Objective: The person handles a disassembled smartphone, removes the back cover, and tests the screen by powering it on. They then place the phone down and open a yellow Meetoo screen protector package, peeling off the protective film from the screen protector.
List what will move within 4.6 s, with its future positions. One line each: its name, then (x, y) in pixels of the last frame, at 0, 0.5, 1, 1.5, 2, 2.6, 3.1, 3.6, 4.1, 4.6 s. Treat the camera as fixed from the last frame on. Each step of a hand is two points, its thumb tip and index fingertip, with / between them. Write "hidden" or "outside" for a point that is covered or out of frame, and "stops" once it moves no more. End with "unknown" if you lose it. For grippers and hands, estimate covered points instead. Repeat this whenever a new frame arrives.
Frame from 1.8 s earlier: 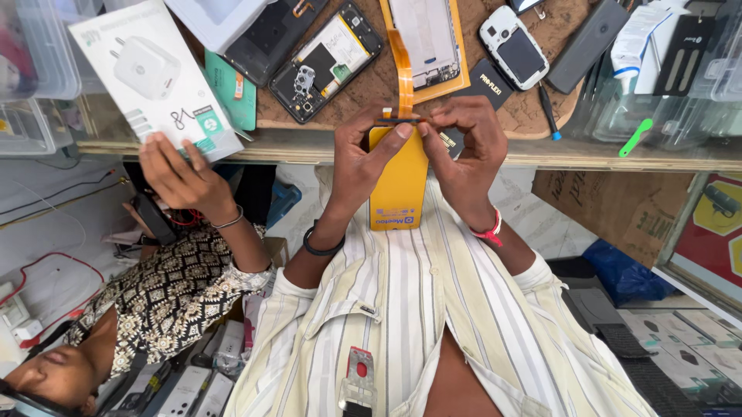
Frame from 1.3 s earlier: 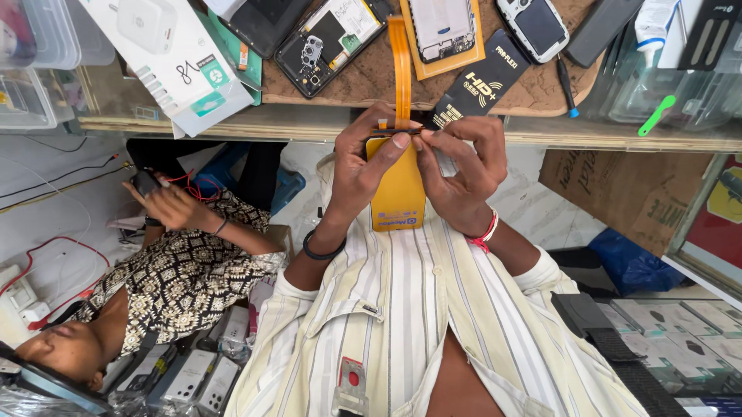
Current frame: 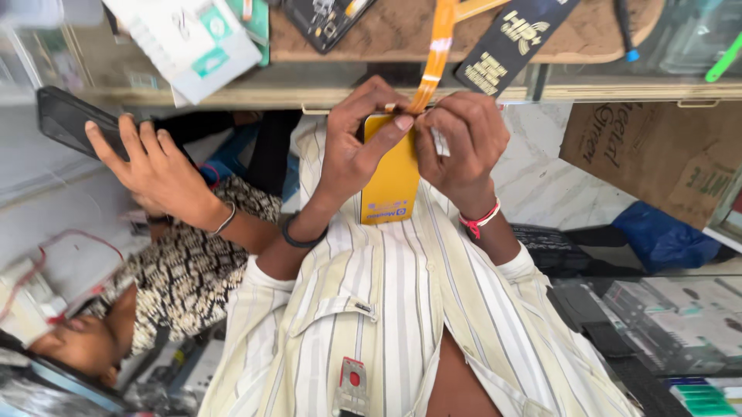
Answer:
left hand: (406, 120)/(409, 112) (408, 122)/(411, 112) (399, 127)/(405, 122) (400, 117)/(406, 110) (392, 113)/(394, 103) (399, 113)/(407, 110) (401, 116)/(413, 113) stops

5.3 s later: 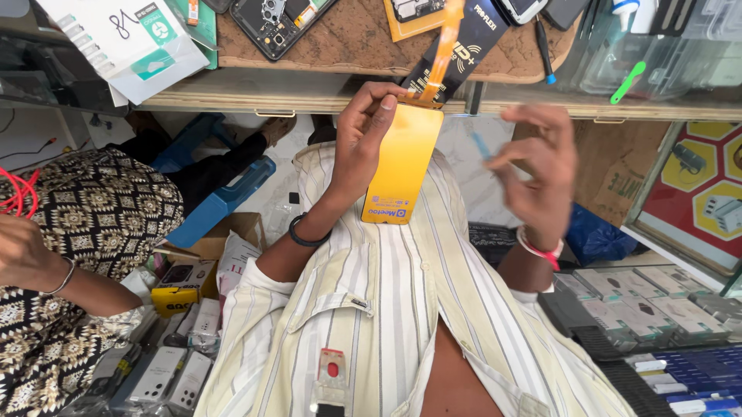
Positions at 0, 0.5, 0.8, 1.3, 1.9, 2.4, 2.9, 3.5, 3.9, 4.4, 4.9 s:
small blue film strip: (480, 145) (513, 79) stops
left hand: (392, 101)/(406, 98) (398, 116)/(400, 96) (406, 122)/(409, 102) (386, 113)/(410, 99) (406, 116)/(422, 99) (410, 123)/(422, 105) (416, 129)/(421, 116) (415, 126)/(419, 104) (409, 125)/(413, 85) (409, 125)/(410, 92) (392, 116)/(391, 91)
right hand: (490, 156)/(496, 153) (512, 139)/(514, 121) (427, 120)/(439, 95) (430, 128)/(427, 110) (427, 132)/(426, 120) (428, 140)/(426, 124) (429, 154)/(422, 139) (455, 133)/(459, 116) (425, 130)/(430, 117) (427, 125)/(430, 117) (412, 113)/(402, 113)

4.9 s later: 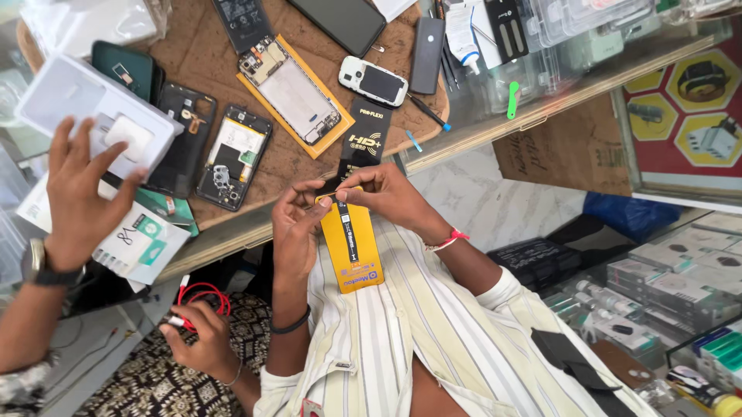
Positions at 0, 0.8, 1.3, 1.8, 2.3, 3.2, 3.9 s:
yellow-backed phone screen with flex cable: (350, 241) (346, 181) (391, 158) (414, 174) (396, 145) (333, 94) (321, 89)
silver disassembled phone frame: (290, 90) (290, 90) (290, 90) (290, 90) (281, 107) (273, 146) (279, 158)
left hand: (327, 204)/(321, 186) (282, 176)/(268, 160) (331, 119)/(262, 97) (328, 104)/(268, 56) (315, 124)/(240, 76) (309, 158)/(238, 127) (304, 168)/(247, 138)
right hand: (342, 196)/(337, 198) (349, 129)/(344, 132) (413, 105)/(405, 107) (440, 120)/(429, 124) (438, 112)/(421, 103) (353, 130)/(365, 112) (316, 99)/(346, 61)

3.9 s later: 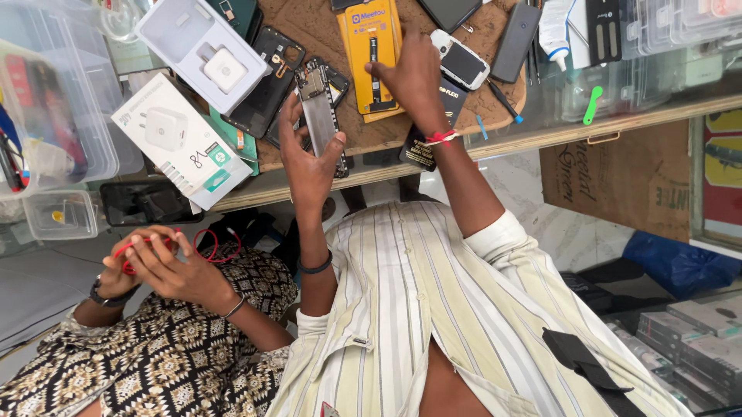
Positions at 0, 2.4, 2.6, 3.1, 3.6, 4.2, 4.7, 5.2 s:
yellow-backed phone screen with flex cable: (374, 57) (374, 28) (357, 59) (352, 84) (387, 70) (437, 48) (444, 88) (437, 85)
yellow Meetoo package sleeve: (354, 67) (361, 62) (325, 80) (308, 110) (311, 137) (358, 124) (312, 79) (332, 77)
silver disassembled phone frame: (321, 116) (343, 129) (380, 135) stops
left hand: (344, 132)/(293, 94) (350, 114)/(336, 86) (306, 82)/(327, 72) (286, 82)/(309, 74) (287, 127)/(338, 78) (302, 97)/(351, 70) (227, 66)/(268, 19) (251, 82)/(270, 18)
right hand: (367, 66)/(405, 30) (380, 8)/outside (364, 60)/(356, 35) (366, 101)/(364, 80) (402, 85)/(399, 62) (467, 53)/(473, 25) (436, 111)/(440, 89) (430, 103)/(432, 87)

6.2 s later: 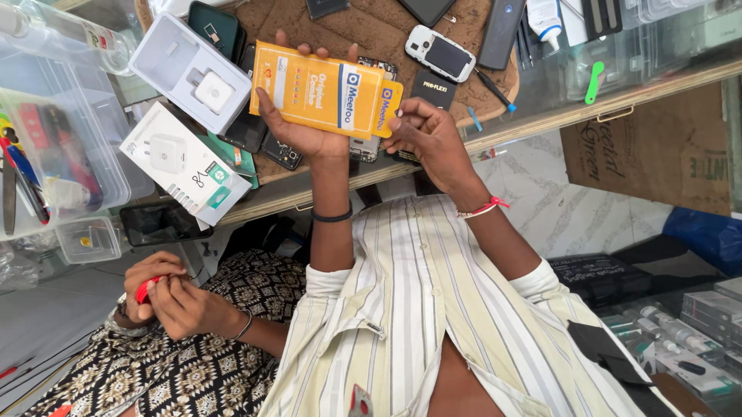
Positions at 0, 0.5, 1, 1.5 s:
yellow Meetoo package sleeve: (317, 90) (309, 76) (295, 52) (281, 31)
left hand: (257, 91)/(279, 34) (283, 58)/(304, 31) unknown
right hand: (397, 121)/(393, 117) (379, 124)/(385, 121) (432, 94)/(433, 96) (384, 85)/(392, 48)

